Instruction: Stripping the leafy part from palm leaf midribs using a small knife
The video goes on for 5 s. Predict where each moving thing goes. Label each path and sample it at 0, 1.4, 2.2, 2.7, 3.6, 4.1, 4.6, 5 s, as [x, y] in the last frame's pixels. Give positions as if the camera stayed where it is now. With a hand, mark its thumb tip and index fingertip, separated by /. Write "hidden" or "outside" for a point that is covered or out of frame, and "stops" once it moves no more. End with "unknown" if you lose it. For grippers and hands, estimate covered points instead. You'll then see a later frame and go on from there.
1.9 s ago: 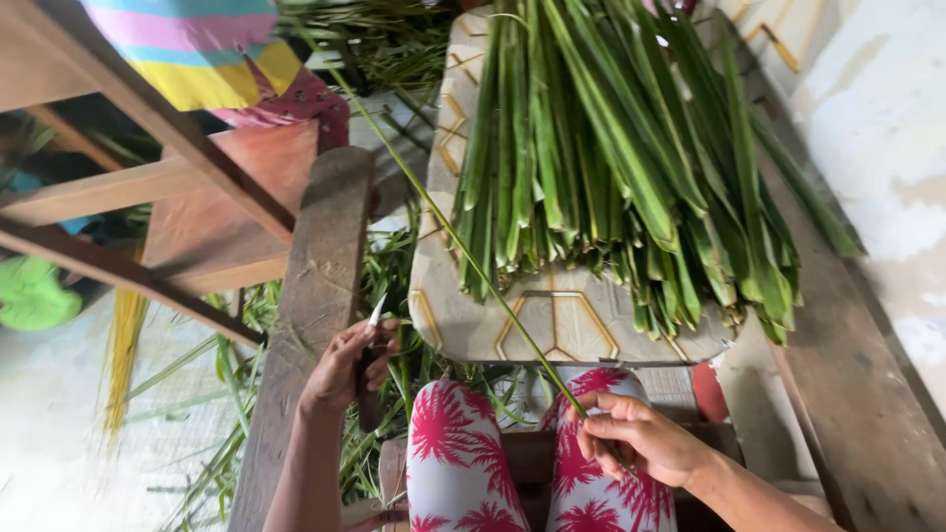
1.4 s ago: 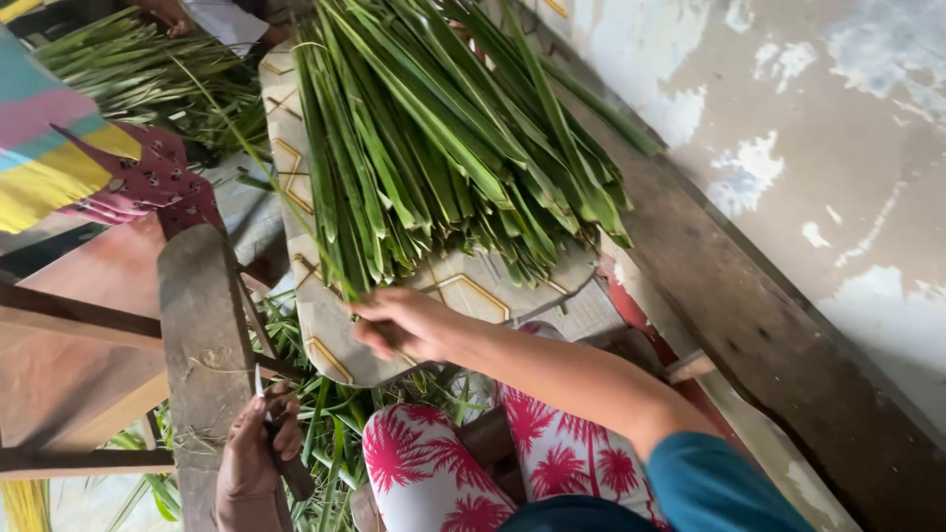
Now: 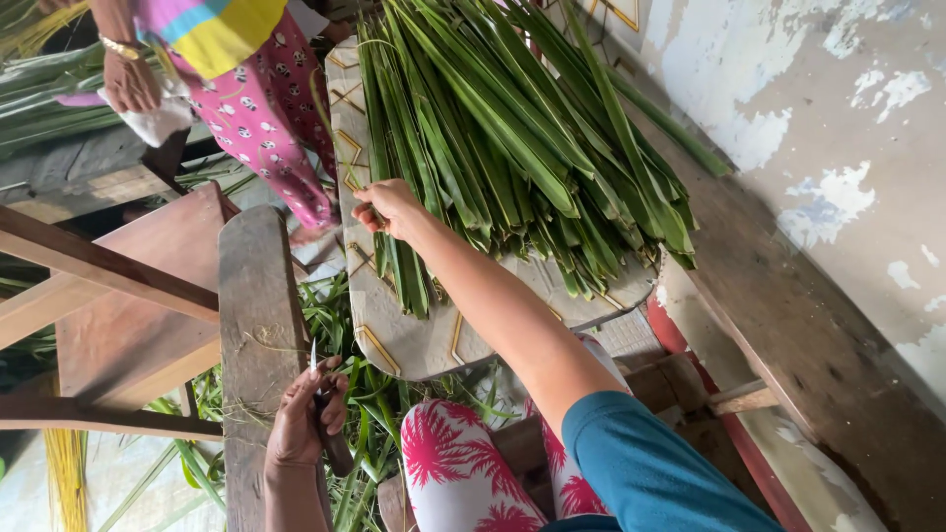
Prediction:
small dark-handled knife: [324, 411] [390, 367] [431, 457] [401, 446] [259, 485] [300, 483] [353, 479] [368, 474]
long thin palm leaf midrib: [331, 133] [473, 369] [466, 403] [484, 368] [466, 418] [406, 435] [430, 443] [453, 441]
left hand: [323, 377]/[337, 362] [402, 322]/[406, 316] [465, 420]/[463, 422] [403, 414]/[420, 401] [239, 430]/[266, 404] [315, 440]/[325, 426] [375, 439]/[383, 427] [395, 439]/[400, 426]
right hand: [359, 200]/[355, 198] [689, 505]/[684, 506] [518, 437]/[514, 441] [547, 426]/[531, 424] [519, 442]/[505, 443] [536, 453]/[517, 447] [531, 460]/[517, 454] [502, 454]/[490, 452]

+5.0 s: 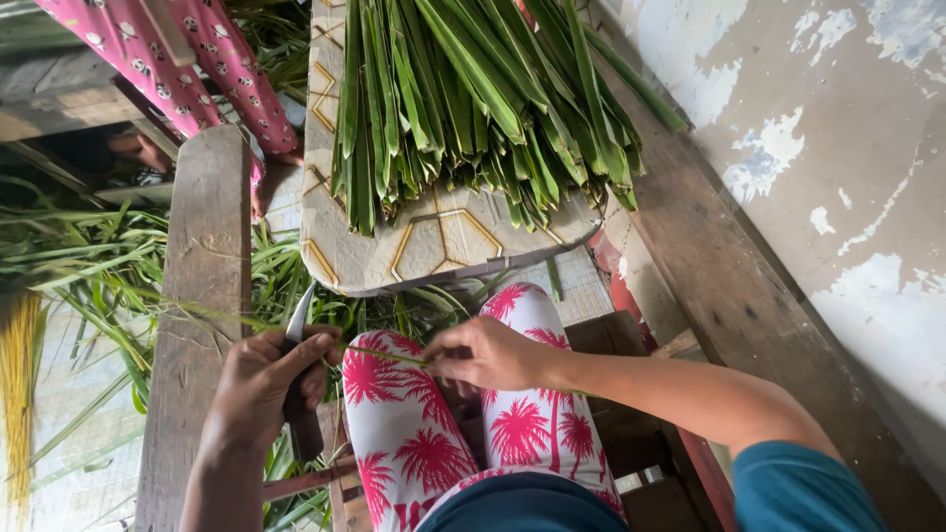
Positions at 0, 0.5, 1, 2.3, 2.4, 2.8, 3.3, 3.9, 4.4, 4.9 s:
small dark-handled knife: [297, 374] [287, 358] [319, 322] [313, 328] [303, 328] [249, 334] [181, 347] [306, 336] [319, 337] [316, 334]
long thin palm leaf midrib: [387, 355] [309, 288] [306, 255] [311, 269] [317, 275] [319, 301] [358, 317] [350, 276] [352, 293] [350, 290]
left hand: [328, 343]/[336, 335] [290, 311]/[301, 292] [317, 276]/[324, 264] [317, 284]/[318, 277] [302, 282]/[304, 276] [239, 286]/[241, 278] [156, 303]/[158, 293] [311, 286]/[320, 270] [329, 289]/[333, 277] [324, 289]/[328, 276]
right hand: [433, 371]/[424, 371] [337, 315]/[324, 305] [337, 270]/[326, 264] [335, 284]/[330, 284] [336, 288]/[331, 288] [363, 314]/[356, 314] [402, 328]/[394, 328] [357, 285]/[359, 279] [353, 281]/[352, 282] [348, 280]/[345, 279]

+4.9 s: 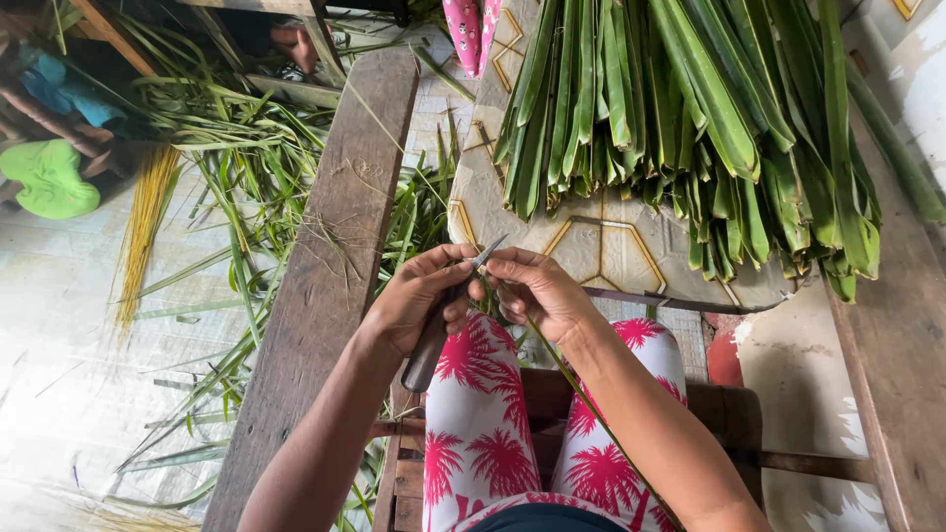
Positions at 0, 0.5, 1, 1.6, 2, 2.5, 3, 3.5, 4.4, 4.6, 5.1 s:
small dark-handled knife: [446, 307] [440, 309] [400, 287] [382, 282] [359, 275] [313, 269] [389, 298] [395, 290] [419, 249] [414, 252] [345, 241]
long thin palm leaf midrib: [491, 273] [490, 279] [479, 282] [489, 323] [495, 343] [520, 364] [484, 235] [467, 217] [448, 202] [447, 208] [447, 228]
left hand: [471, 266]/[475, 253] [467, 265]/[471, 257] [421, 241]/[423, 233] [398, 237]/[402, 227] [372, 229]/[375, 222] [316, 222]/[321, 213] [411, 265]/[409, 258] [404, 248]/[411, 255] [432, 214]/[440, 200] [430, 217]/[437, 203] [356, 198]/[360, 183]
right hand: [490, 262]/[486, 259] [489, 269]/[485, 266] [485, 295]/[478, 292] [507, 338]/[498, 332] [511, 356]/[503, 350] [535, 373]/[528, 368] [491, 244]/[488, 241] [473, 224]/[474, 225] [456, 216]/[458, 211] [455, 222]/[457, 217] [452, 238]/[452, 230]

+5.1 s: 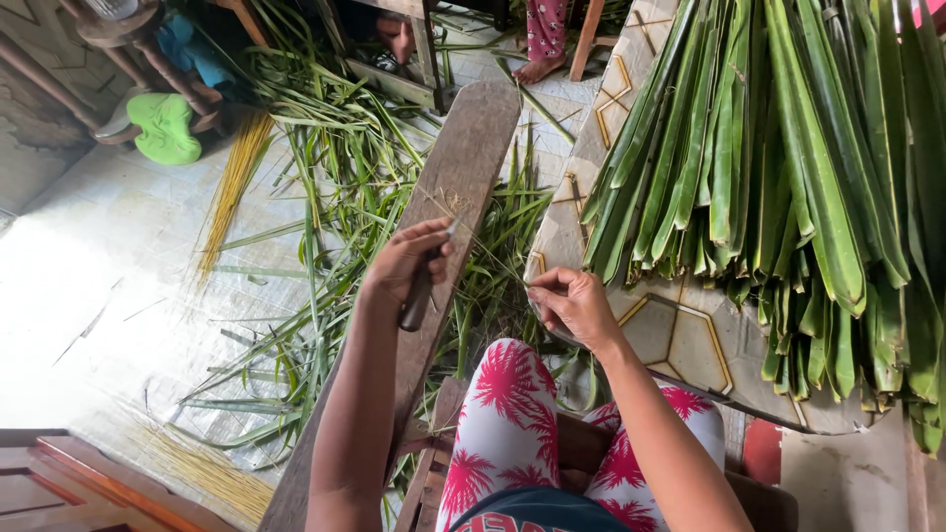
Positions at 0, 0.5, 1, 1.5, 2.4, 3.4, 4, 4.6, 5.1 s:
small dark-handled knife: [426, 273] [332, 252] [484, 301] [484, 299] [452, 281] [342, 260] [499, 306] [481, 293] [396, 254]
long thin palm leaf midrib: [523, 282] [523, 288] [529, 264] [528, 266] [524, 274] [528, 275] [535, 268] [535, 270] [523, 288]
left hand: [444, 236]/[450, 221] [330, 214]/[329, 199] [509, 271]/[519, 256] [513, 274]/[521, 262] [469, 247]/[475, 235] [342, 216]/[345, 199] [524, 275]/[531, 266] [502, 255]/[505, 245] [398, 210]/[400, 195]

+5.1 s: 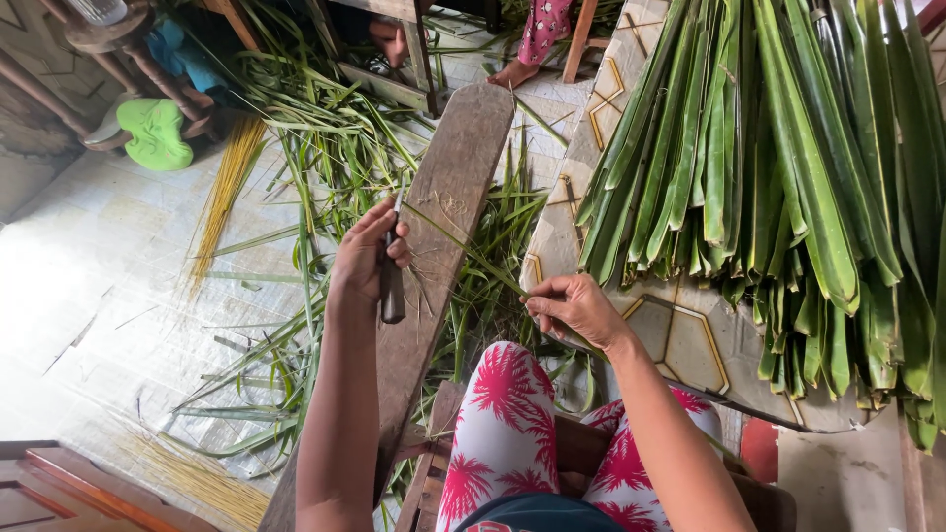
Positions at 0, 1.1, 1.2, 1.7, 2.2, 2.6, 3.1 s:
small dark-handled knife: [392, 259] [503, 310] [504, 310] [497, 304] [505, 310] [507, 310] [499, 307]
long thin palm leaf midrib: [520, 291] [526, 258] [526, 258] [526, 261] stops
left hand: [394, 214]/[396, 199] [527, 280]/[532, 267] [528, 281]/[532, 269] [519, 273]/[523, 260] [528, 280]/[531, 267] [531, 281]/[531, 269] [525, 276]/[524, 270]
right hand: [527, 307]/[526, 302] [532, 280]/[535, 282] stops

